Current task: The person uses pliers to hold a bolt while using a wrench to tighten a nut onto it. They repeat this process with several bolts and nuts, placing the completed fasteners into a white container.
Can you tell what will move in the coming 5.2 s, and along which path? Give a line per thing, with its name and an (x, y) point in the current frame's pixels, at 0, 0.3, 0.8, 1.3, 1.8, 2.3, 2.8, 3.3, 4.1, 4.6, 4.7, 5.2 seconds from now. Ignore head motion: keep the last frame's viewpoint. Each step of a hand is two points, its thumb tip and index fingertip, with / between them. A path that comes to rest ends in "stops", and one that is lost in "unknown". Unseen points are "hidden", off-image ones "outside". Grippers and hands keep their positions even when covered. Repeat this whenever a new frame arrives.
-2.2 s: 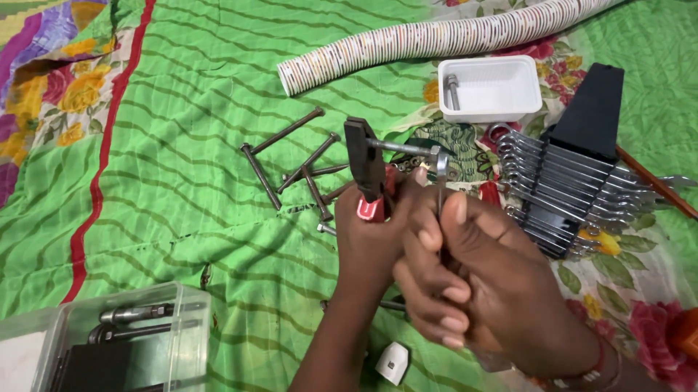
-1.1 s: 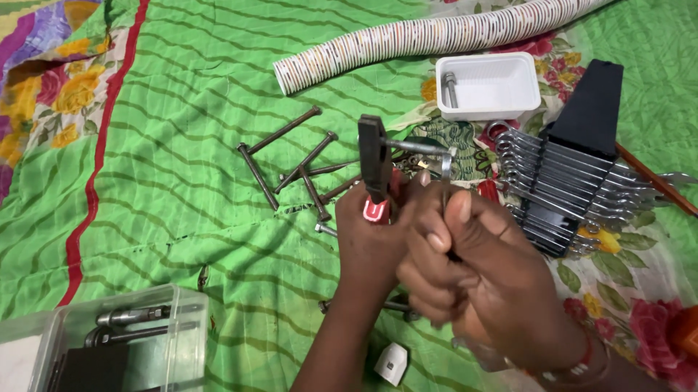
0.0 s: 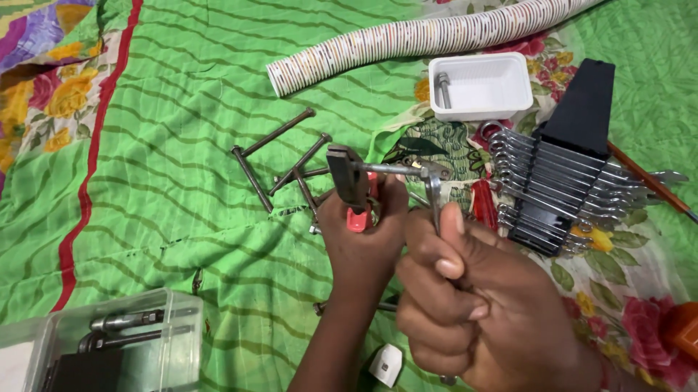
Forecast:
red-handled pliers: (359, 205) (361, 202) (363, 199) (372, 199) (370, 199) (371, 198) (378, 192) (376, 204) (356, 187) (355, 190) (351, 189) (347, 188)
silver combination wrench: (438, 250) (435, 248) (435, 239) (438, 235) (438, 235) (438, 232) (450, 193) (481, 184) (472, 150) (455, 181) (450, 182) (443, 182)
silver bolt with nut: (390, 169) (391, 165) (390, 161) (399, 160) (397, 160) (398, 159) (415, 142) (434, 164) (419, 138) (421, 155) (412, 152) (406, 141)
left hand: (395, 180)/(386, 200) (400, 177)/(387, 197) (409, 178)/(398, 200) (419, 184)/(403, 192) (415, 183)/(401, 193) (419, 181)/(400, 196) (425, 194)/(412, 208) (415, 234)/(381, 249) (358, 193)/(347, 198) (357, 199)/(343, 185) (353, 199)/(340, 183) (354, 200)/(349, 175)
right hand: (460, 206)/(457, 270) (456, 206)/(452, 264) (458, 202)/(446, 259) (463, 192)/(450, 247) (465, 193)/(449, 249) (463, 191)/(446, 248) (467, 185)/(445, 233) (483, 194)/(488, 195) (464, 155)/(458, 140) (457, 183)/(457, 192) (445, 185)/(443, 202) (431, 169)/(422, 187)

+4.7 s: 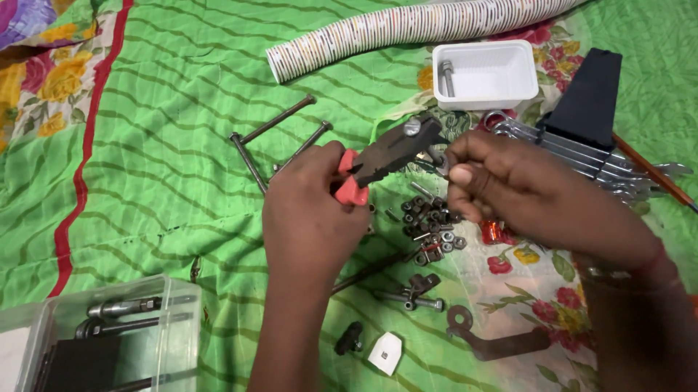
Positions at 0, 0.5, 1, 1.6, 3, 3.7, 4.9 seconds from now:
red-handled pliers: (356, 175) (352, 174) (364, 181) (334, 171) (313, 173) (334, 172) (342, 166)
silver combination wrench: (458, 169) (452, 169) (501, 113) (480, 104) (410, 195) (429, 163) (440, 165)
silver bolt with nut: (420, 137) (414, 126) (408, 131) (351, 102) (359, 119) (391, 108) (364, 92)
left hand: (358, 186)/(345, 169) (359, 187)/(354, 161) (392, 200)/(378, 216) (374, 175)/(362, 188) (317, 160)/(304, 155) (365, 179)/(353, 204) (381, 164)/(370, 189)
right hand: (453, 172)/(451, 189) (440, 155)/(429, 174) (471, 111)/(467, 89) (542, 111)/(539, 111) (428, 187)/(417, 237) (426, 174)/(419, 195) (452, 147)/(454, 201)

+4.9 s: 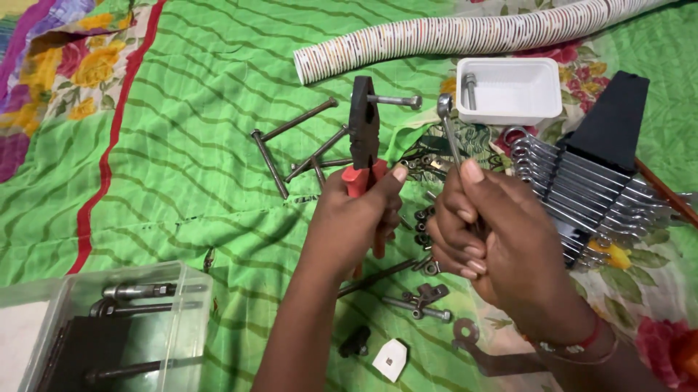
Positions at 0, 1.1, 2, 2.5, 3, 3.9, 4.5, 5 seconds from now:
red-handled pliers: (363, 171) (367, 190) (369, 175) (366, 183) (376, 181) (388, 199) stops
silver combination wrench: (462, 176) (492, 152) (437, 186) (510, 134) (493, 144) (479, 183) (475, 189) (469, 194)
silver bolt with nut: (390, 100) (423, 144) (416, 120) (428, 142) (431, 141) (434, 159) (433, 163) (424, 169)
left hand: (402, 171)/(388, 195) (392, 214)/(373, 233) (401, 176)/(393, 188) (383, 188)/(358, 198) (383, 187)/(367, 187) (412, 221)/(395, 229) (415, 219)/(408, 219) (441, 215)/(404, 230)
right hand: (477, 160)/(474, 214) (485, 151)/(476, 153) (426, 197)/(421, 181) (533, 130)/(517, 133) (473, 164)/(478, 145) (446, 180)/(456, 167) (445, 187)/(453, 173) (437, 199)/(444, 176)

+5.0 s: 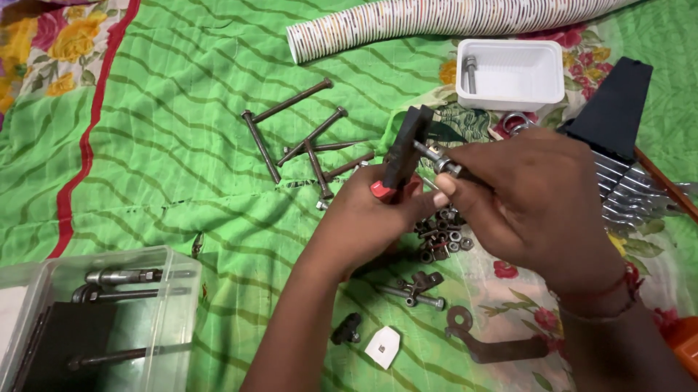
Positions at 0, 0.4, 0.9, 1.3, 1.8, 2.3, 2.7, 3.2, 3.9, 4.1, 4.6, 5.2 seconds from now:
red-handled pliers: (392, 183) (384, 174) (385, 171) (390, 178) (388, 174) (374, 171) (355, 168) (372, 175) (410, 193) (404, 190) (385, 185) (370, 174)
silver combination wrench: (474, 177) (472, 165) (478, 158) (479, 168) (490, 171) (473, 198) (469, 219) (468, 176) (591, 93) (570, 93) (580, 96) (433, 211)
silver bolt with nut: (428, 152) (414, 137) (418, 130) (418, 137) (420, 137) (424, 134) (409, 150) (429, 134) (470, 152) (464, 147) (441, 151) (421, 135)
left hand: (444, 200)/(404, 215) (436, 185)/(405, 196) (443, 170)/(418, 184) (450, 185)/(438, 189) (444, 182)/(422, 193) (407, 157)/(394, 158) (370, 173)/(350, 129) (392, 157)/(381, 157) (440, 213)/(419, 218) (438, 199)/(413, 206) (406, 185)/(401, 183) (383, 179)/(379, 179)
right hand: (441, 183)/(449, 159) (450, 175)/(454, 138) (447, 156)/(465, 133) (452, 171)/(453, 165) (458, 171)/(477, 187) (474, 162)/(443, 183) (475, 165)/(444, 198) (458, 167)/(435, 180) (537, 150)/(515, 138) (547, 111)/(589, 57) (572, 101)/(597, 54) (434, 232)/(392, 243)

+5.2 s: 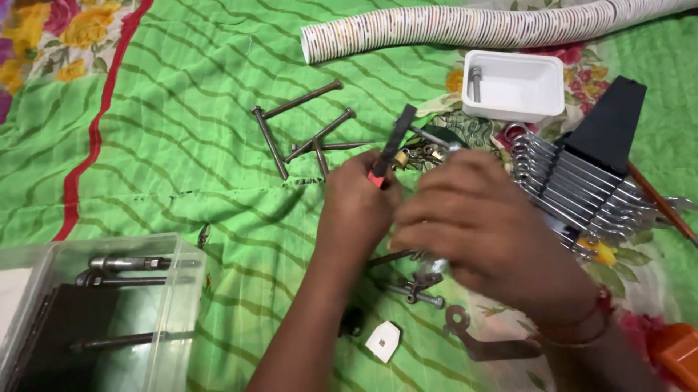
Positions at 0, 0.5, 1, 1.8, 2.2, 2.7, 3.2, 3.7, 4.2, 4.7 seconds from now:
red-handled pliers: (380, 172) (368, 166) (375, 166) (387, 167) (388, 177) (398, 179) (391, 176) (373, 161) (346, 161) (348, 162)
silver combination wrench: (445, 207) (448, 210) (441, 175) (484, 164) (493, 127) (450, 146) (443, 158) (606, 89) (447, 177) (442, 183)
silver bolt with nut: (431, 137) (423, 123) (435, 123) (443, 121) (425, 118) (432, 119) (423, 120) (407, 103) (401, 119) (409, 124)
left hand: (392, 177)/(388, 177) (381, 161)/(373, 161) (385, 163)/(379, 162) (399, 181)/(395, 166) (430, 194)/(403, 201) (441, 205)/(417, 207) (435, 199)/(406, 200) (414, 172)/(389, 185) (355, 158)/(342, 150) (353, 160)/(341, 142)
right hand: (443, 228)/(404, 235) (436, 202)/(407, 159) (425, 189)/(422, 181) (459, 146)/(454, 141) (482, 128)/(489, 113) (447, 160)/(457, 139) (448, 169)/(455, 161) (614, 66)/(576, 98) (436, 166)/(406, 173) (429, 168)/(397, 153)

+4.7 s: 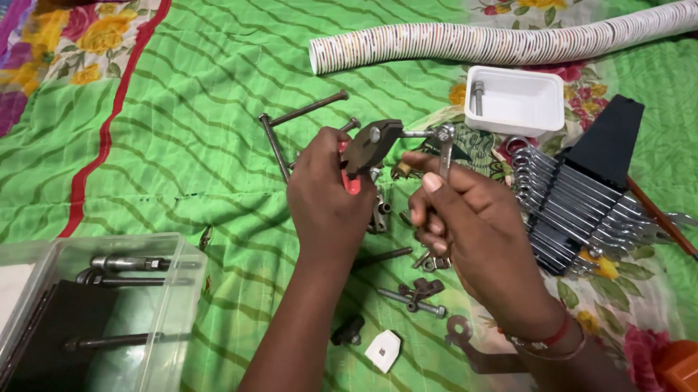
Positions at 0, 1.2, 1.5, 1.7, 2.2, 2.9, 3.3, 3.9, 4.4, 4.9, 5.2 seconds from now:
red-handled pliers: (352, 169) (400, 193) (404, 196) (403, 194) (400, 190) (413, 205) (385, 243) (354, 244) (345, 271) (336, 229) (325, 191)
silver combination wrench: (443, 191) (459, 200) (461, 201) (459, 199) (460, 194) (492, 199) (483, 224) (480, 238) (457, 219) (414, 263) (400, 251)
silver bolt with nut: (412, 134) (436, 145) (438, 148) (436, 145) (436, 140) (458, 155) (440, 208) (416, 227) (401, 254) (385, 205) (365, 141)
left hand: (357, 166)/(346, 149) (437, 235)/(413, 219) (438, 240)/(417, 222) (440, 239)/(416, 221) (441, 229)/(413, 218) (440, 245)/(428, 240) (404, 296)/(384, 288) (358, 262)/(348, 263) (346, 281)/(341, 282) (333, 235)/(335, 233) (355, 208)/(344, 204)
right hand: (430, 175)/(400, 160) (467, 174)/(448, 204) (469, 172)/(451, 205) (467, 174)/(450, 205) (470, 167)/(456, 193) (437, 179)/(480, 196) (458, 225)/(491, 221) (489, 191)/(489, 170) (488, 134)/(462, 155) (334, 349)/(341, 330) (358, 332)/(393, 300)

